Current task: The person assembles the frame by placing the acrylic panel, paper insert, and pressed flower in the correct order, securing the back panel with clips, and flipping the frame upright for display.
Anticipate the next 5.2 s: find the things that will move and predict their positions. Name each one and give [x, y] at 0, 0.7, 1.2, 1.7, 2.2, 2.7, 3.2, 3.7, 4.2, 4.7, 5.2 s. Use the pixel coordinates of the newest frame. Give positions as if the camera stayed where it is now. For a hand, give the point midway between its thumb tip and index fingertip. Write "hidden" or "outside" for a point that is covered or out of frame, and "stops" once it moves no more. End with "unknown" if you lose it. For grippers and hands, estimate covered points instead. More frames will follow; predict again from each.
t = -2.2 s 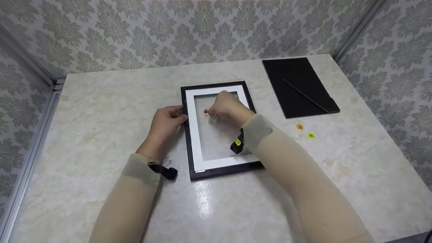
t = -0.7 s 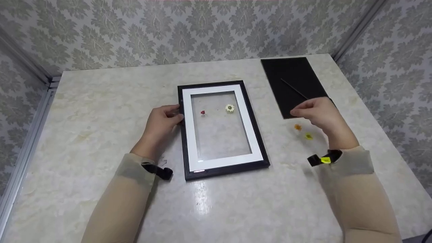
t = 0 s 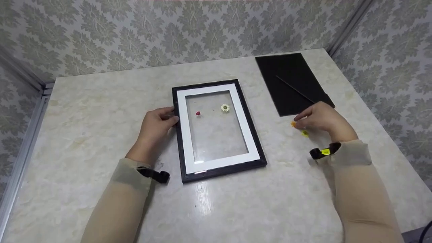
orange pressed flower: [294, 124] [293, 123] [294, 123] [295, 123] [291, 121] [268, 119] [234, 129] [230, 130] stops
right hand: [289, 122] [289, 123] [289, 122] [290, 121] [287, 118] [264, 116] [231, 126] [226, 128] [240, 118] [290, 115] [301, 130]

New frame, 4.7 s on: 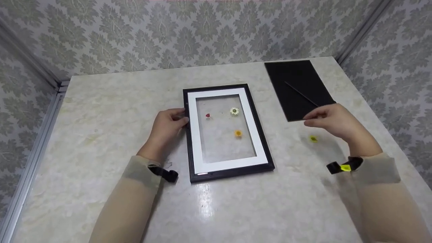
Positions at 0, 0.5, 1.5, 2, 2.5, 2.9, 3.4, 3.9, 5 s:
yellow pressed flower: [313, 138] [312, 138] [309, 136] [299, 125] [269, 120] [241, 124] [212, 134] stops
right hand: [299, 121] [308, 135] [307, 132] [296, 124] [266, 119] [239, 122] [209, 132] [211, 129] [308, 90]

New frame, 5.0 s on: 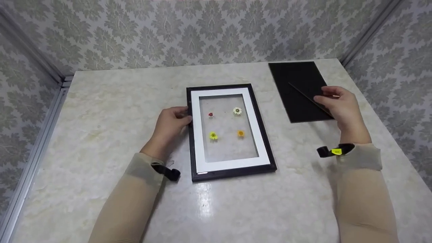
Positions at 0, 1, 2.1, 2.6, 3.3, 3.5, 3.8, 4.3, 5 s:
black frame back panel: [305, 90] [305, 91] [306, 90] [287, 84] [254, 95] [247, 104] [239, 112] [231, 124] [229, 126]
right hand: [312, 91] [329, 104] [334, 106] [318, 102] [285, 106] [279, 113] [270, 120] [261, 129] [257, 133]

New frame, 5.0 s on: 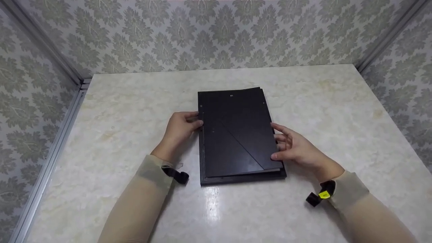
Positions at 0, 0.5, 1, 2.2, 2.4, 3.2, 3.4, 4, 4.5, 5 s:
right hand: [267, 139] [265, 138] [264, 138] [266, 148] [266, 147] [260, 151] [252, 158] [252, 162] [245, 162] [243, 162]

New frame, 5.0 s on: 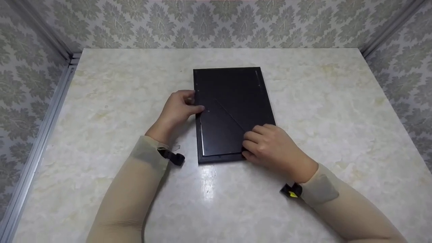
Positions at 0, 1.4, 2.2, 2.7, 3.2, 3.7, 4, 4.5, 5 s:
right hand: [241, 146] [242, 136] [252, 134] [256, 105] [252, 97] [252, 98] stops

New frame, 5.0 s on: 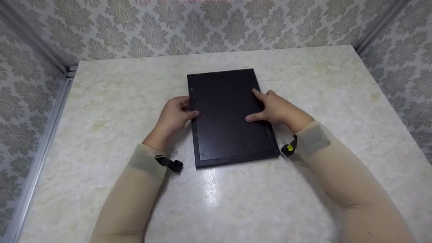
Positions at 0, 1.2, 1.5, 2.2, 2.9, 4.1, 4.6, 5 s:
left hand: [194, 104] [193, 129] [195, 129] [194, 129] [191, 116] [192, 110] [192, 115] [192, 115]

